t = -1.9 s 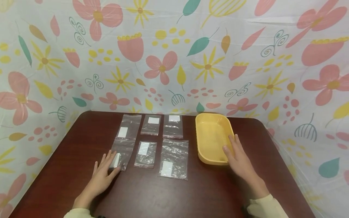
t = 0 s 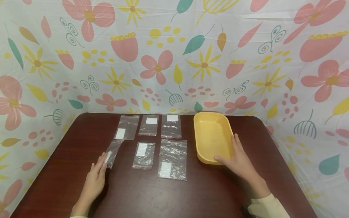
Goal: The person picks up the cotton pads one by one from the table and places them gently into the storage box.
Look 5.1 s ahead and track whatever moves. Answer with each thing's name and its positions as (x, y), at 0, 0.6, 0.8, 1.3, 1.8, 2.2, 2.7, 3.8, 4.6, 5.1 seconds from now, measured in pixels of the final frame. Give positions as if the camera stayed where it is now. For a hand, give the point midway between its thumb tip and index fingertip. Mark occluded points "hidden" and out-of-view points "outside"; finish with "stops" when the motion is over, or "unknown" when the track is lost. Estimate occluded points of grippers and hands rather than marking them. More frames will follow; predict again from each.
clear plastic bag with white cotton pad: (113, 153) (109, 148) (108, 142) (102, 137) (110, 133) (123, 131) (144, 128) (177, 151) stops
left hand: (113, 157) (106, 153) (104, 150) (97, 146) (107, 140) (119, 137) (143, 132) (174, 139) (177, 152) (176, 152)

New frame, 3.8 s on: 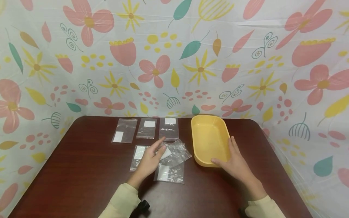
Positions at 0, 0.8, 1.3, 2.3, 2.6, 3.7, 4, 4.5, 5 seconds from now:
clear plastic bag with white cotton pad: (174, 153) (175, 154) (175, 154) (174, 149) (171, 141) (191, 135) (203, 138) (212, 140) (214, 142)
left hand: (171, 141) (175, 154) (173, 154) (173, 148) (171, 141) (191, 134) (203, 136) (213, 138) (216, 139)

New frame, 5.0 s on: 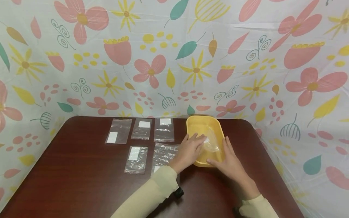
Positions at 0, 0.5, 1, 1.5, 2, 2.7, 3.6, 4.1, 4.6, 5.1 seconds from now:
clear plastic bag with white cotton pad: (209, 142) (210, 148) (208, 150) stops
left hand: (211, 139) (214, 143) (211, 141) (182, 131) (142, 126) (114, 127) (120, 132) stops

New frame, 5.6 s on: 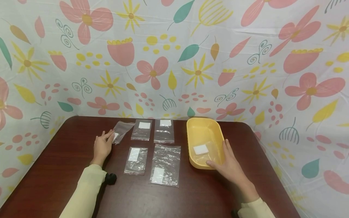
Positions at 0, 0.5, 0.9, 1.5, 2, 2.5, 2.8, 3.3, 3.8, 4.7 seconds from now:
clear plastic bag with white cotton pad: (122, 131) (121, 131) (119, 128) (120, 125) (131, 123) (145, 121) (155, 121) (167, 121) (178, 122) (202, 130)
left hand: (119, 132) (118, 131) (116, 128) (117, 124) (129, 122) (144, 121) (154, 120) (165, 120) (177, 121) (201, 128)

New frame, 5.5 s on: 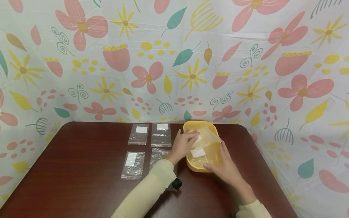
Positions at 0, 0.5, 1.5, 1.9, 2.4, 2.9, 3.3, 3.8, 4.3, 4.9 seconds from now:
clear plastic bag with white cotton pad: (205, 138) (208, 144) (208, 149) (208, 149) (207, 149) stops
left hand: (204, 135) (208, 139) (207, 146) (208, 146) (208, 143) (183, 133) (152, 132) (138, 134) (140, 133) (143, 135)

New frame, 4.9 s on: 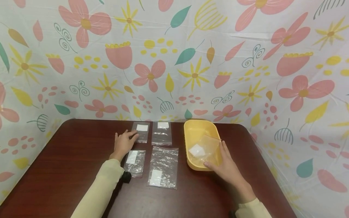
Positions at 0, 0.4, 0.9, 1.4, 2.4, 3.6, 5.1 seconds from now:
small clear plastic bag with white cotton pad: (140, 133) (140, 133) (140, 133) (140, 133) (141, 133) (138, 127) (137, 116)
left hand: (143, 133) (144, 134) (144, 135) (144, 136) (142, 135) (139, 126) (137, 116)

